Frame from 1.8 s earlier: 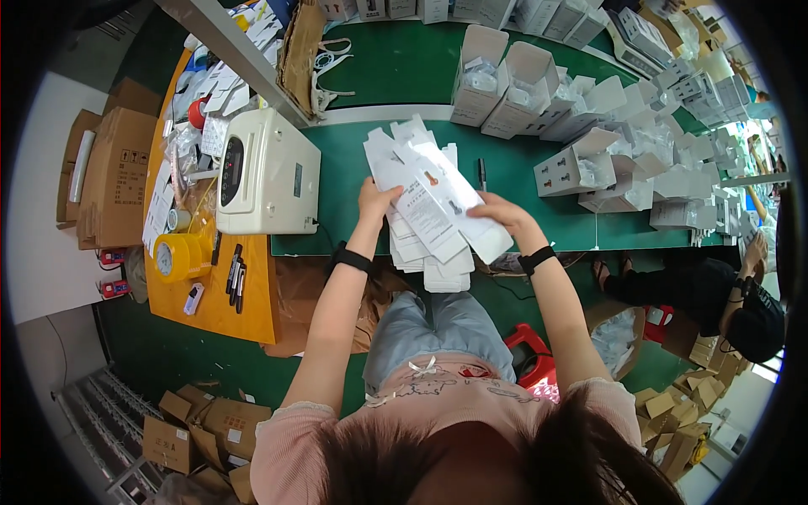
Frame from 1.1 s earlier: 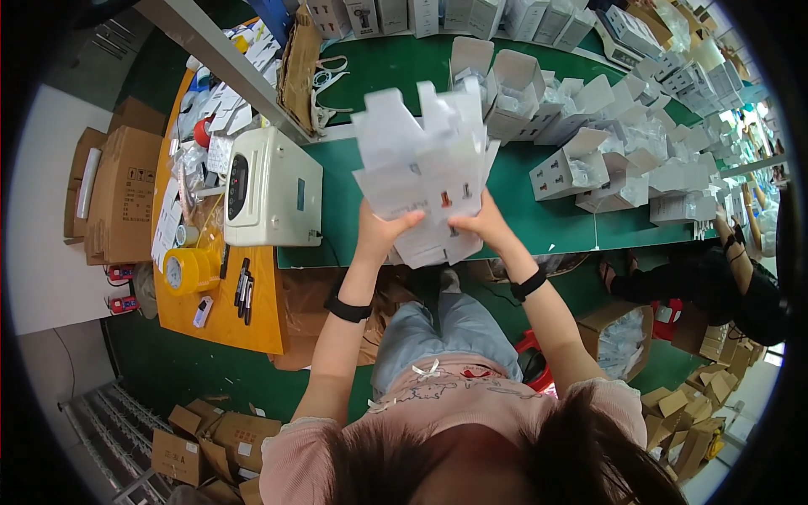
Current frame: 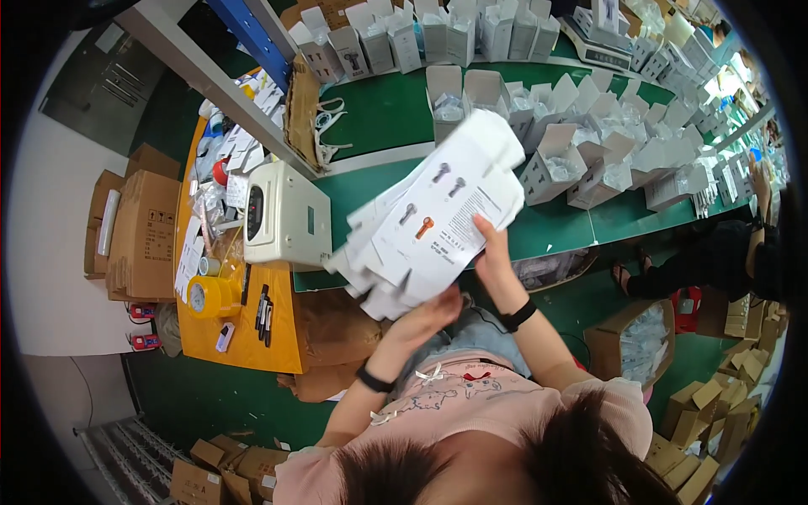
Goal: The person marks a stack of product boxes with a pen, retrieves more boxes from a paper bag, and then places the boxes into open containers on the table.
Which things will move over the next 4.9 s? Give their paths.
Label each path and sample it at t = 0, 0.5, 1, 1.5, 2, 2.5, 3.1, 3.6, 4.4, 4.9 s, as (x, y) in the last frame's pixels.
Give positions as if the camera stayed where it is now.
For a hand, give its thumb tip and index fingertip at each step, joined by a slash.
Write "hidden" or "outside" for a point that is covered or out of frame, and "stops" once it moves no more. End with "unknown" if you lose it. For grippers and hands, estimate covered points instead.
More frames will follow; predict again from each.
stack of flat white product boxes: (432, 215) (412, 226) (453, 206) (467, 186) stops
black marker pen: (463, 189) (463, 189) (509, 178) (501, 181) (498, 187) (496, 185) (501, 187) (494, 187) (496, 188) (496, 226)
flat white product box: (436, 212) (413, 232) (451, 216) (466, 197) stops
left hand: (447, 307)/(454, 284) (404, 244)/(392, 231) (447, 218)/(432, 209) (463, 205)/(441, 186) (465, 221)/(446, 201) (466, 231)/(453, 211) stops
right hand: (480, 216)/(480, 198) (425, 209)/(427, 198) (511, 186)/(515, 176) (484, 174)/(484, 170) (473, 180)/(475, 181) (472, 181)/(473, 184) (477, 182)/(477, 184) (470, 185)/(471, 186) (472, 185)/(473, 187) (471, 223)/(473, 224)

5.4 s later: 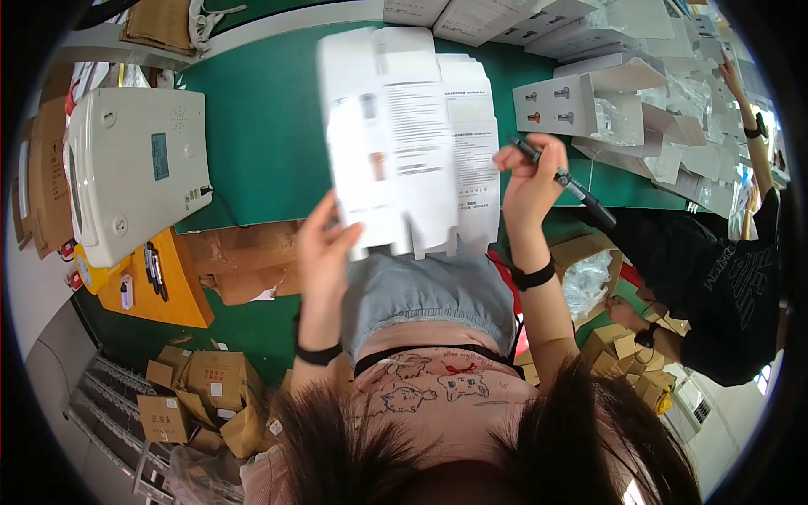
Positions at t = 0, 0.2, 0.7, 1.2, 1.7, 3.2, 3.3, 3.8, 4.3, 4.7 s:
black marker pen: (563, 181) (537, 146) (504, 171) (496, 141) (490, 141) (524, 179) (513, 184) (492, 124) (476, 124) (486, 182)
flat white product box: (389, 141) (328, 167) stops
flat white product box: (471, 170) (471, 170) (446, 148) (441, 131) (441, 131) (273, 142) (266, 127) stops
left hand: (359, 228)/(335, 185) (291, 229)/(262, 201) (417, 201)/(387, 178) (409, 206)/(390, 194) (414, 208)/(394, 203) (267, 213)/(243, 200) (318, 201)/(283, 178) (413, 198)/(395, 171) (408, 195)/(391, 168) (410, 198)/(392, 175)
right hand: (529, 143)/(522, 145) (496, 109)/(494, 115) (468, 139)/(470, 138) (448, 123)/(451, 127) (446, 122)/(449, 126) (508, 143)/(516, 130) (502, 150)/(511, 135) (445, 108)/(446, 105) (430, 107)/(437, 106) (442, 160)/(444, 163)

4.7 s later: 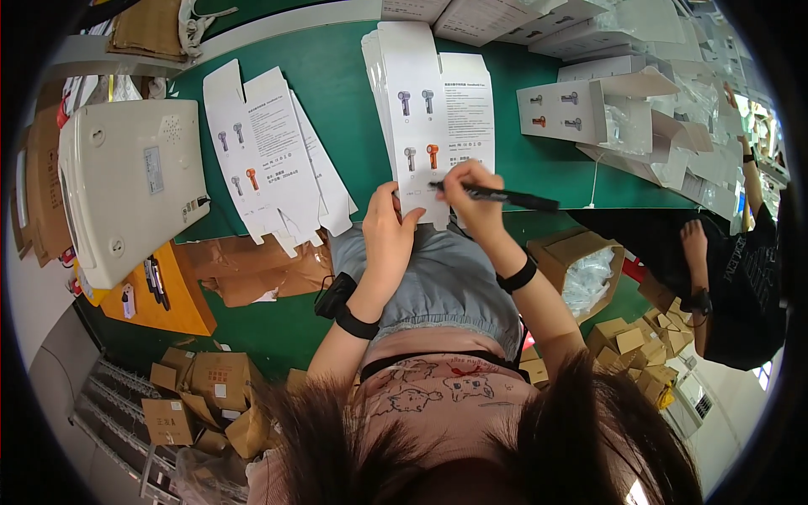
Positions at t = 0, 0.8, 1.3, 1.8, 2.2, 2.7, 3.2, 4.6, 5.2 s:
black marker pen: (495, 196) (588, 190) (585, 194) (525, 170) (484, 156) (476, 148) (473, 205) (488, 125) (480, 128)
flat white product box: (437, 130) (393, 124) (289, 132) (282, 131) stops
left hand: (417, 211)/(398, 188) (367, 222)/(341, 195) (280, 238)/(245, 217) (412, 210)/(387, 178) (408, 212)/(390, 190) (410, 207)/(393, 187) (412, 211)/(396, 202) (382, 211)/(360, 196) (410, 211)/(392, 202)
right hand: (450, 173)/(452, 176) (566, 149)/(544, 149) (561, 153)/(545, 155) (475, 140)/(476, 140) (438, 130)/(443, 125) (437, 124)/(442, 116) (428, 193)/(434, 186) (440, 116)/(443, 116) (431, 119)/(439, 117)

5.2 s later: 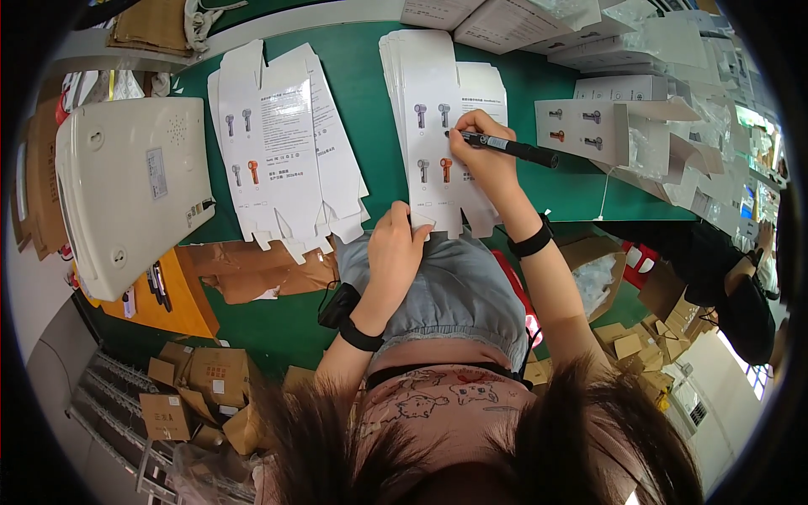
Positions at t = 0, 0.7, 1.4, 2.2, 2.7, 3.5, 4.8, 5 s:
black marker pen: (502, 145) (486, 225) (557, 206) (507, 140) (502, 141) (480, 221) (496, 138) (497, 139)
flat white product box: (451, 138) (451, 138) (451, 145) (326, 145) stops
left hand: (425, 227)/(407, 217) (426, 227)/(408, 223) (412, 232)/(396, 230) (418, 232)/(399, 210) (417, 227)/(404, 211) stops
right hand: (452, 134)/(460, 132) (439, 209)/(444, 206) (522, 178)/(517, 181) (456, 127)/(461, 127) (452, 128)/(458, 127) (436, 205)/(442, 203) (445, 129)/(451, 127) (449, 133)/(454, 132)

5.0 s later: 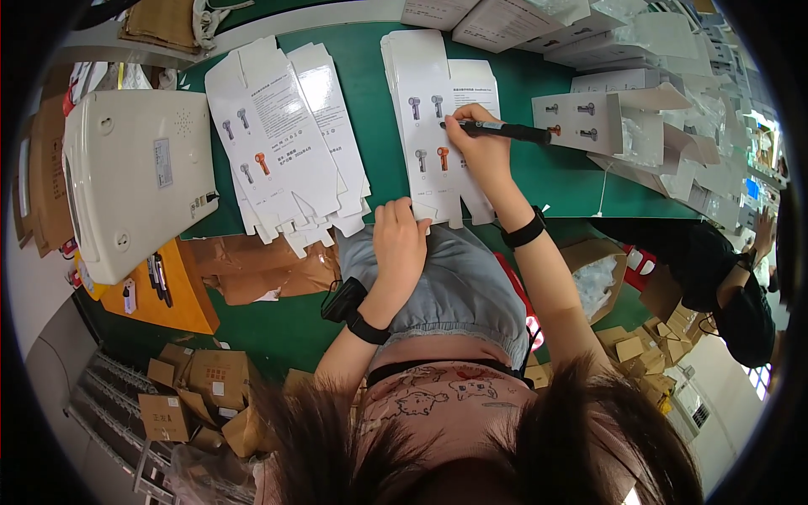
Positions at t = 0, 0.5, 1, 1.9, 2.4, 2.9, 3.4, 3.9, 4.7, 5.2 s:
black marker pen: (496, 130) (481, 204) (532, 201) (495, 130) (508, 150) (478, 205) (544, 194) (504, 133) (496, 190) (477, 203)
flat white product box: (444, 131) (444, 131) (449, 134) (293, 142) (293, 142) (293, 142) (293, 142) hidden hidden hidden
flat white product box: hidden hidden hidden (447, 133) (447, 133) (447, 133) (437, 140) (293, 140) stops
left hand: (423, 223)/(410, 205) (422, 220)/(408, 207) (419, 233)/(407, 223) (425, 226)/(406, 207) (426, 220)/(410, 205) unknown
right hand: (449, 124)/(455, 124) (435, 192)/(441, 190) (478, 180)/(481, 182) (445, 120)/(453, 122) (454, 139)/(459, 141) (436, 192)/(442, 191) (496, 169)/(494, 171) (453, 126)/(458, 128) (447, 176)/(451, 175) (432, 194)/(439, 189)

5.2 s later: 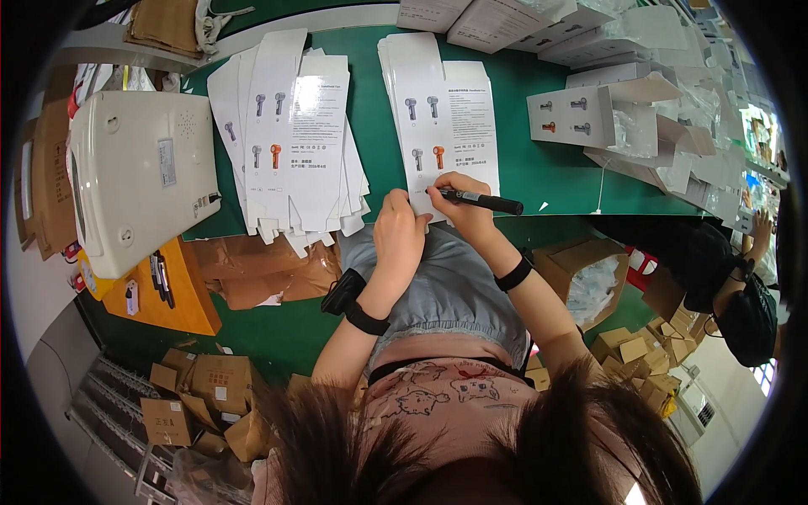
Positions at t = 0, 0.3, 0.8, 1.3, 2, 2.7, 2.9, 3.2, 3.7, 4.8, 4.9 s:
black marker pen: (475, 198) (491, 186) (502, 123) (491, 125) (475, 196) (478, 167) (476, 163) (542, 209) (484, 116) stops
flat white product box: (442, 133) (440, 133) (271, 136) (271, 136) (271, 136) (271, 136) (271, 136) (271, 136) hidden hidden hidden
flat white product box: hidden hidden (442, 132) (442, 132) (442, 132) (461, 126) (466, 139) (403, 176) (272, 210) outside outside
left hand: (424, 216)/(405, 202) (420, 219)/(404, 209) (269, 232)/(239, 217) (428, 226)/(412, 197) (425, 220)/(411, 193) (446, 206)/(436, 191) (440, 213)/(431, 192) (335, 284)/(315, 250) (377, 260)/(299, 167) unknown
right hand: (430, 189)/(436, 185) (442, 182)/(447, 183) (455, 115)/(459, 120) (440, 121)/(446, 123) (435, 189)/(440, 188) (513, 177)/(508, 181) (530, 183)/(524, 187) (594, 223)/(596, 212) (543, 227)/(564, 225) unknown

